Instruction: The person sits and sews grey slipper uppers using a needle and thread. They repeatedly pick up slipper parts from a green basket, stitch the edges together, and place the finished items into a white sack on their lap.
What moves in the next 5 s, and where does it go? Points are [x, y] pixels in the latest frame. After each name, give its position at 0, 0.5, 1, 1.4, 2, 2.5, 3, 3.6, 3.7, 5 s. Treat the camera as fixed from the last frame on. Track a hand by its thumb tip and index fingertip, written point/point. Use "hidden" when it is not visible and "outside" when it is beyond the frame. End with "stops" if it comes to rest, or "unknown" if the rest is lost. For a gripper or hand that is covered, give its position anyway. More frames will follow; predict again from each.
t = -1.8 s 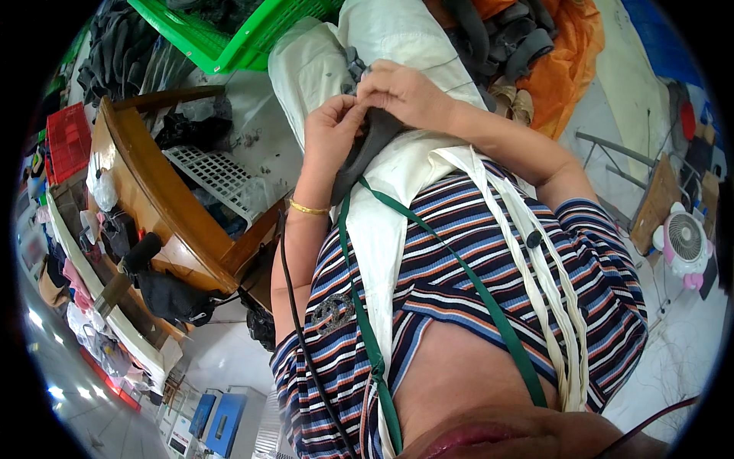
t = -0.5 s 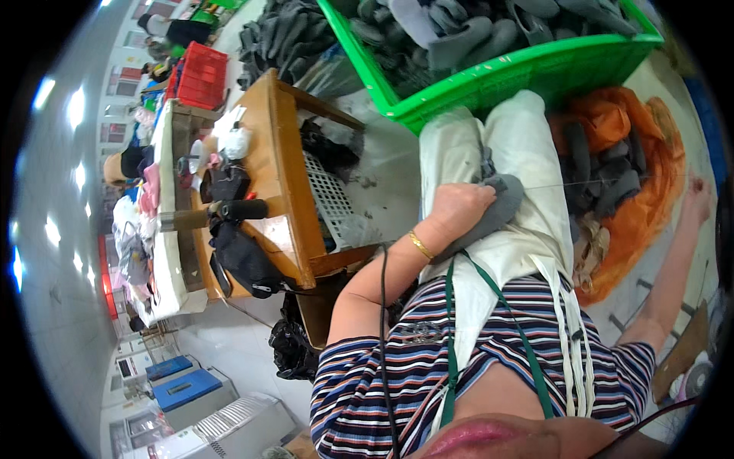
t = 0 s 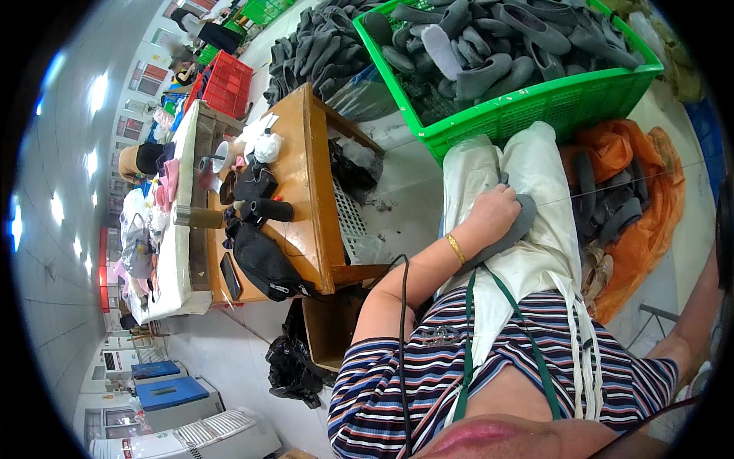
grey slipper: [505, 229] [505, 231] [489, 232] [469, 222] [462, 234] [471, 259] [490, 260] [478, 265] [475, 268] [476, 236]
needle with thread: [697, 180] [705, 143] [522, 194] [511, 210] hidden hidden [518, 224] [503, 229] [499, 232] [583, 219]
small metal thread snips: hidden hidden hidden hidden hidden [498, 219] [510, 231] [498, 237] [495, 240] [504, 286]
left hand: [511, 213]/[508, 214] [510, 203]/[503, 205] [499, 199]/[494, 200] [473, 183]/[472, 186] [456, 197]/[454, 201] [482, 222]/[477, 222] [499, 227]/[499, 229] [488, 232]/[488, 235] [486, 235]/[486, 237] [474, 262]/[467, 255]

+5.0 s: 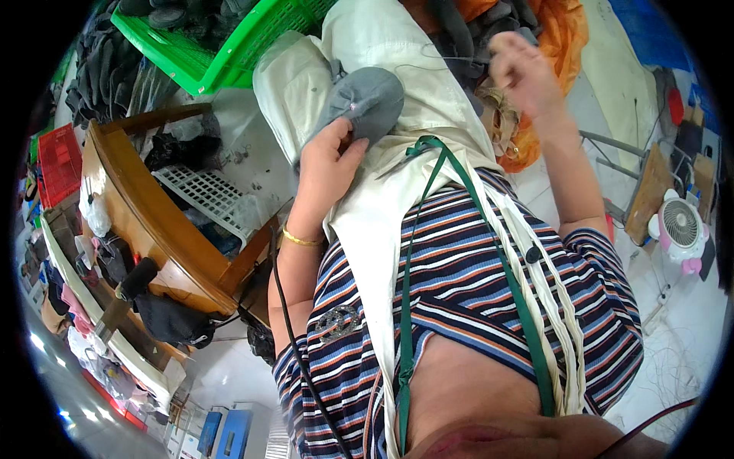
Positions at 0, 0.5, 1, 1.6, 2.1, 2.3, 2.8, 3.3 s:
grey slipper: [353, 115] [369, 128] [409, 73] [558, 42] [575, 38] [575, 38] hidden hidden
left hand: [365, 146]/[352, 142] [346, 151]/[350, 153] [389, 121]/[388, 102] [320, 110]/[319, 104] [351, 115]/[349, 109] [356, 112]/[358, 105] [359, 108]/[360, 102] [363, 113]/[349, 112]
right hand: [507, 49]/[494, 49] [391, 111]/[402, 121] [467, 74]/[455, 89] [590, 52]/[573, 57] [501, 0]/[501, 15] outside [483, 3]/[473, 20] [492, 56]/[484, 59]

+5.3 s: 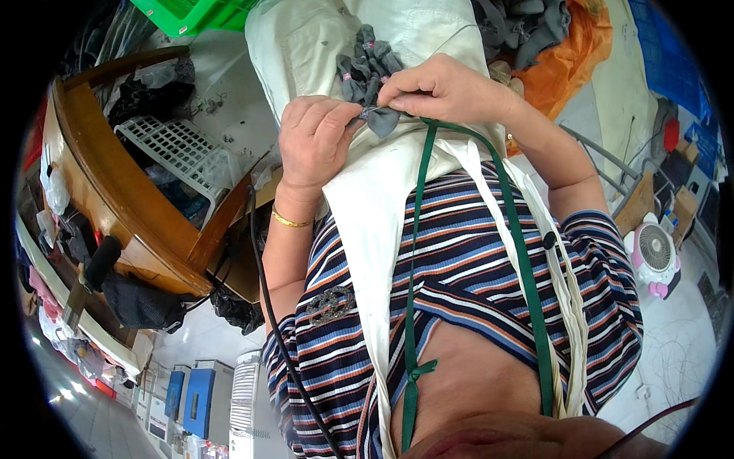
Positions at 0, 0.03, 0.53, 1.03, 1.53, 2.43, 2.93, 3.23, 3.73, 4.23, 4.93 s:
grey slipper: hidden hidden hidden hidden hidden hidden hidden hidden hidden outside [324, 61]
grey fabric bow: [376, 118] [377, 118] [383, 128] [389, 141] [396, 136] [371, 52] [309, 26] outside [434, 3] outside [370, 27]
needle with thread: [377, 106] [378, 106] [377, 114] [379, 125] [384, 113] [383, 99] [659, 116] outside [452, 3] [486, 10] [380, 37]
left hand: [358, 119]/[356, 108] [358, 119]/[356, 108] [366, 130]/[362, 117] [373, 140]/[370, 127] [379, 137]/[376, 122] [361, 57]/[358, 44] [297, 37]/[292, 27] [384, 4]/outside unknown
right hand: [400, 106]/[386, 103] [400, 106]/[386, 103] [395, 115]/[384, 114] [390, 127]/[382, 128] [391, 123]/[376, 110] [393, 106]/[393, 102] [667, 120]/[670, 123] [514, 17]/[511, 1] [448, 17]/[446, 10] [490, 11]/[477, 6] [384, 38]/[365, 44]

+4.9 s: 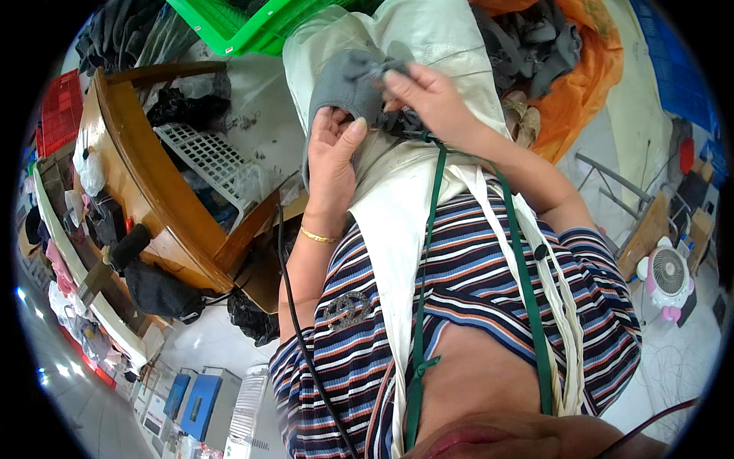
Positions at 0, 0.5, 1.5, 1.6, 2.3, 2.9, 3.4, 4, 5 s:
grey slipper: [342, 98] [343, 94] [348, 90] [349, 90] [343, 92] [347, 93] [353, 93] [390, 91] [384, 91]
grey fabric bow: [378, 69] [357, 127] [365, 130] [366, 130] [368, 133] [363, 133] [360, 126] [377, 85] [396, 93]
needle with thread: [387, 78] [388, 89] [368, 98] [367, 98] [361, 91] [377, 50] hidden [590, 57] [415, 116]
left hand: [366, 121]/[353, 96] [341, 97]/[341, 93] [353, 97]/[353, 95] [351, 96]/[353, 93] [359, 101]/[362, 96] [343, 99]/[355, 95] [341, 89]/[351, 90] [398, 93]/[383, 76] [392, 108]/[381, 101]
right hand: [389, 79]/[375, 83] [392, 94]/[382, 84] [374, 101]/[376, 102] [375, 102]/[377, 101] [365, 94]/[366, 90] [379, 67]/[376, 69] unknown

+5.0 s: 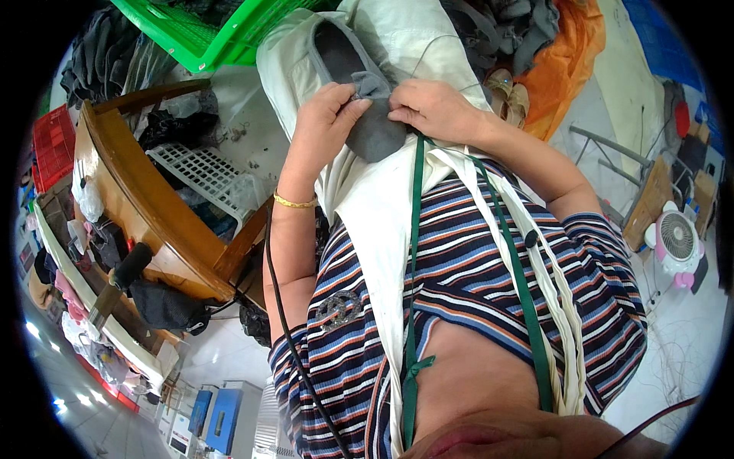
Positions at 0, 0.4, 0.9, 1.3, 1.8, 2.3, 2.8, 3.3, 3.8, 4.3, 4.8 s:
grey fabric bow: [367, 87] [357, 101] [361, 91] [362, 102] [363, 105] [365, 104] [367, 103] [374, 102] [377, 101] [384, 104] [378, 97]
needle with thread: [390, 108] [419, 83] [419, 79] [381, 103] [374, 107] [374, 110] [376, 111] [381, 113] [386, 109] [388, 114] [382, 106]
left hand: [364, 103]/[354, 97] [364, 113]/[347, 101] [358, 100]/[360, 99] [346, 103]/[358, 105] [347, 107]/[359, 110] unknown
right hand: [395, 116]/[400, 107] [423, 87]/[431, 84] [423, 82]/[427, 74] [397, 108]/[385, 103] [393, 115]/[384, 109] [393, 117]/[386, 112] [393, 117]/[384, 114] [386, 118]/[385, 120] [387, 115]/[395, 118] [395, 120]/[388, 116] [387, 112]/[377, 112]

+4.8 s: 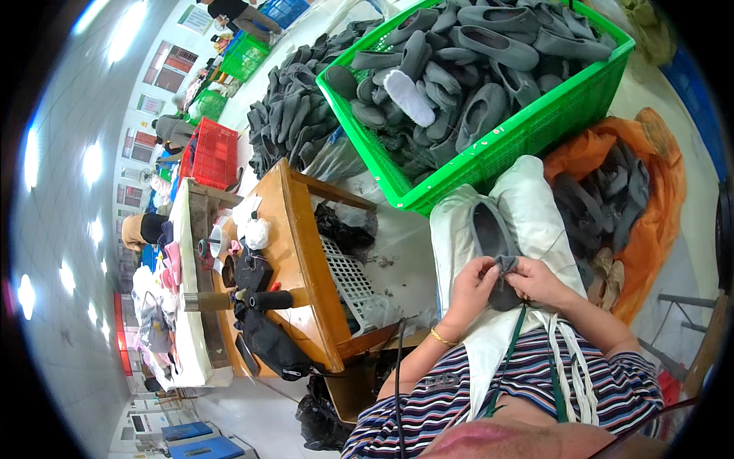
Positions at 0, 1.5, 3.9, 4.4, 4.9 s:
grey slipper: [495, 250] [492, 249] [495, 253] [486, 256] [484, 263]
grey fabric bow: [505, 266] [497, 278] [505, 284] [494, 293] [490, 299]
needle with thread: [506, 273] [499, 274] [626, 193] [493, 265] [490, 287]
left hand: [496, 269]/[495, 264] [499, 281]/[496, 277] [496, 290]/[497, 282] [482, 297]/[484, 290] [479, 300]/[481, 294]
right hand: [508, 277]/[502, 276] [504, 281]/[504, 271] [595, 181]/[593, 179] [498, 269]/[496, 264] [498, 288]/[494, 283]

